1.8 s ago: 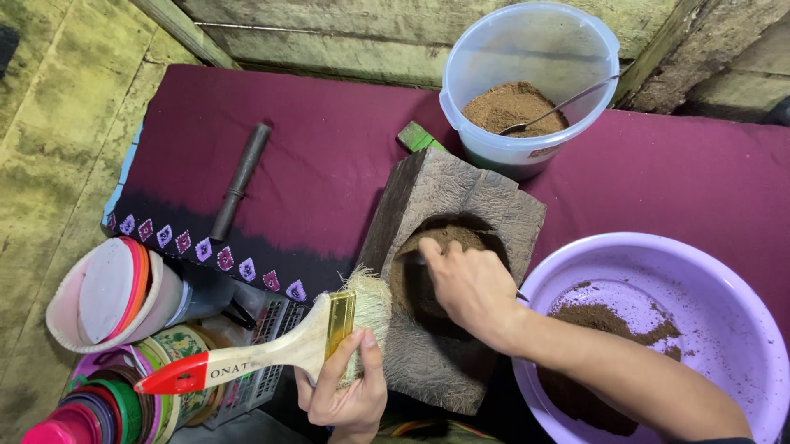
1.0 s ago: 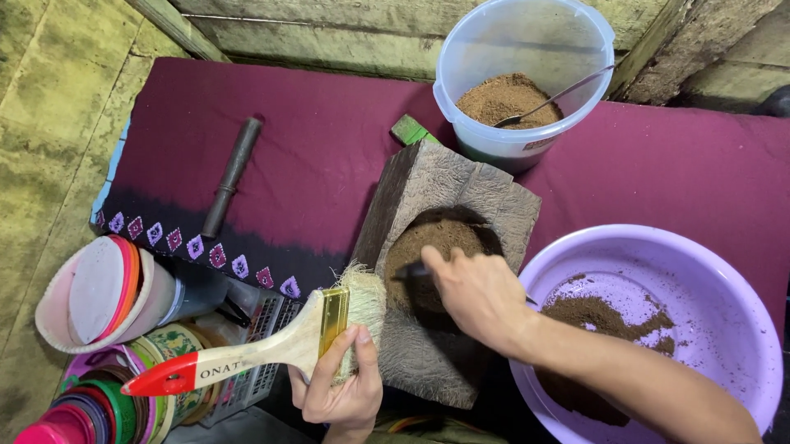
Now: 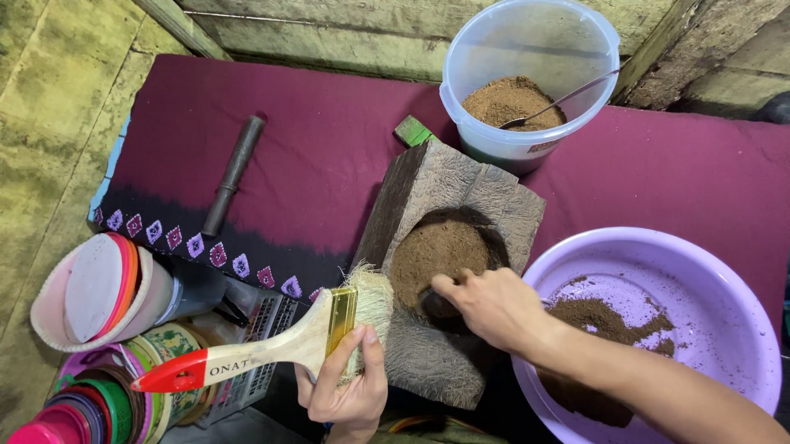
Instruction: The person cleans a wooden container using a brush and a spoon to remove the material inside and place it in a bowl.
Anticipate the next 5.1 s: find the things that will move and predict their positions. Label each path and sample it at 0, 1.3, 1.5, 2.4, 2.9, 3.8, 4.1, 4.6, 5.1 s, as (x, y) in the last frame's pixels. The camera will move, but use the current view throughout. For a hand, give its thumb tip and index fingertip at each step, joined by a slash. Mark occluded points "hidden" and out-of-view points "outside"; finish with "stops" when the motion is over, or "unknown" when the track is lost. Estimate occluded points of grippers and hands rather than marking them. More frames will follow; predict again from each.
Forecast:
metal spoon: (467, 301) (473, 300) (454, 275) (463, 295) (453, 287) (476, 299) (446, 265) (460, 285) (473, 296)
right hand: (467, 294)/(445, 283) (481, 295)/(453, 285) (447, 270)/(448, 267) (468, 298)/(446, 281) (462, 290)/(446, 276) (479, 294)/(464, 283) (435, 263)/(438, 259) (461, 284)/(447, 266) (481, 293)/(453, 287)

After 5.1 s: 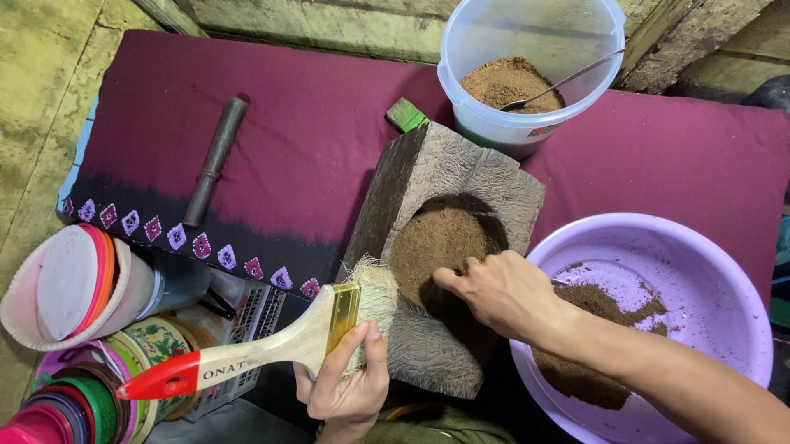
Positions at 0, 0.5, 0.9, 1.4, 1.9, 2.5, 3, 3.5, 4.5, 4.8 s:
metal spoon: (472, 285) (459, 280) (446, 252) (465, 274) (466, 297) (461, 292) (446, 258) (441, 253) (459, 275) (453, 278)
right hand: (480, 281)/(452, 276) (457, 280)/(434, 269) (439, 255)/(423, 244) (477, 269)/(446, 253) (467, 285)/(445, 277) (462, 285)/(443, 269) (435, 255)/(427, 244) (450, 249)/(429, 238) (466, 268)/(443, 260) (456, 278)/(438, 270)

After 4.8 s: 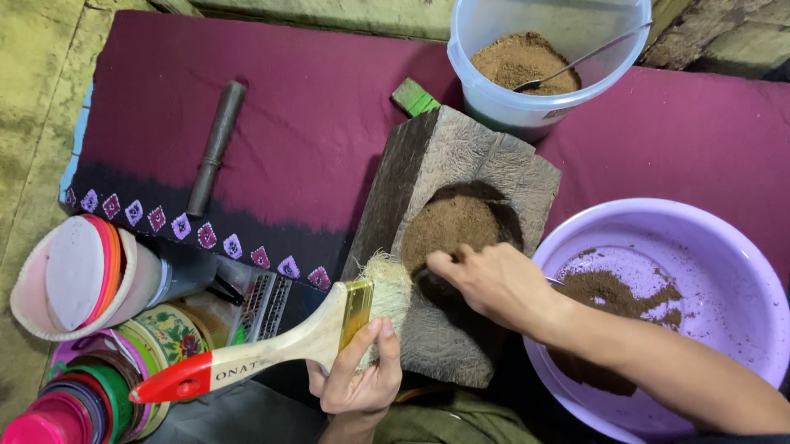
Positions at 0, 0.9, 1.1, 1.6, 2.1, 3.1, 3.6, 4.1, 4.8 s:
metal spoon: (464, 271) (482, 280) (457, 259) (463, 265) (477, 256) (478, 271) (468, 245) stops
right hand: (467, 271)/(448, 263) (493, 274)/(461, 262) (454, 261)/(437, 250) (469, 266)/(445, 253) (479, 255)/(459, 242) (480, 270)/(454, 257) (448, 251)/(445, 241) (447, 244)/(459, 235) (470, 249)/(449, 240)

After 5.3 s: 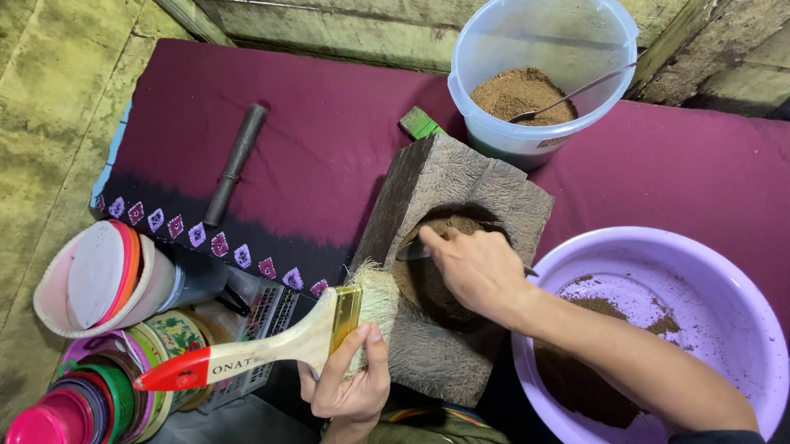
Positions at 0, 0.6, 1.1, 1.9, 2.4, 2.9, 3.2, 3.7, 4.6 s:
metal spoon: (447, 254) (462, 242) (456, 255) (455, 284) (456, 283) (458, 268) (462, 250) (469, 245) (445, 263)
right hand: (435, 249)/(436, 244) (469, 240)/(457, 223) (446, 243)/(451, 238) (437, 272)/(435, 262) (443, 272)/(437, 263) (449, 252)/(443, 240) (461, 242)/(455, 228) (471, 238)/(463, 222) (442, 264)/(427, 242)

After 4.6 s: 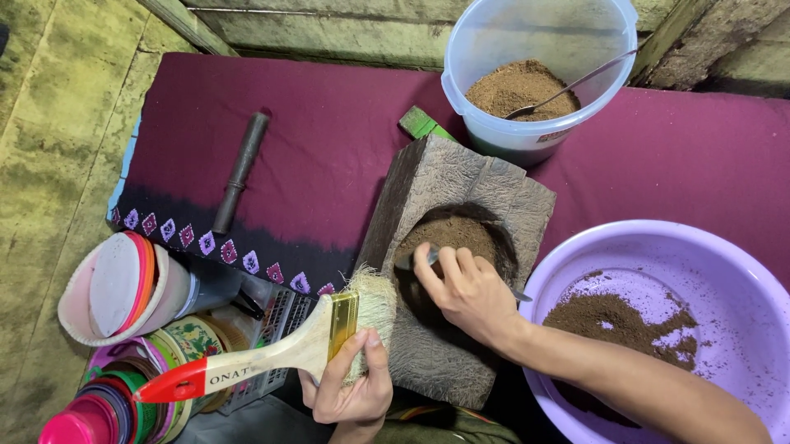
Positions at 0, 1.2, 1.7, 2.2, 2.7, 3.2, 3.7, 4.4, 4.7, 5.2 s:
metal spoon: (444, 266) (451, 239) (441, 258) (448, 244) (458, 247) (464, 235) (460, 233) (468, 236) (464, 232) (452, 253)
right hand: (442, 267)/(426, 246) (459, 236)/(434, 219) (445, 258)/(421, 241) (440, 242)/(421, 230) (431, 252)/(414, 240) (436, 228)/(433, 218) (457, 224)/(445, 217) (488, 242)/(467, 224) (469, 239)/(463, 232) (454, 255)/(441, 241)

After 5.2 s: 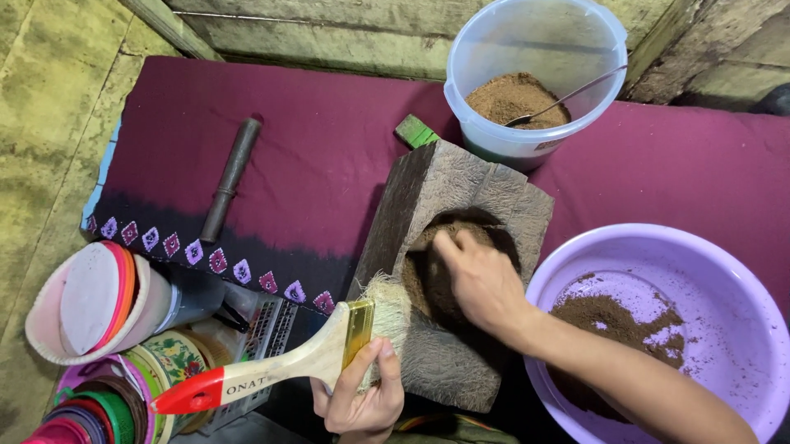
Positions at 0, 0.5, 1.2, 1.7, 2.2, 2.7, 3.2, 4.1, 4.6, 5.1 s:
paintbrush with red-tipped wooden handle: (310, 356) (311, 357) (310, 358) (311, 360) (309, 358) (308, 359) (307, 364) (456, 364) (490, 319) (467, 291)
metal spoon: (457, 258) (463, 252) (474, 261) (467, 258) (467, 264) (499, 285) (509, 282) (481, 285) (591, 306) (707, 368)
left hand: (382, 341)/(375, 341) (384, 340)/(374, 342) (383, 340)/(373, 343) (384, 342)/(374, 344) (383, 342)/(374, 344) (384, 343)/(376, 346) (383, 348)/(374, 350) (441, 404)/(454, 398) (476, 351)/(473, 352) (476, 343)/(479, 332)
right hand: (460, 260)/(445, 246) (452, 253)/(448, 243) (475, 266)/(462, 246) (461, 253)/(451, 249) (479, 270)/(462, 264) (505, 289)/(475, 272) (508, 289)/(490, 274) (482, 313)/(494, 297) (583, 305)/(601, 305) (719, 395)/(721, 372)

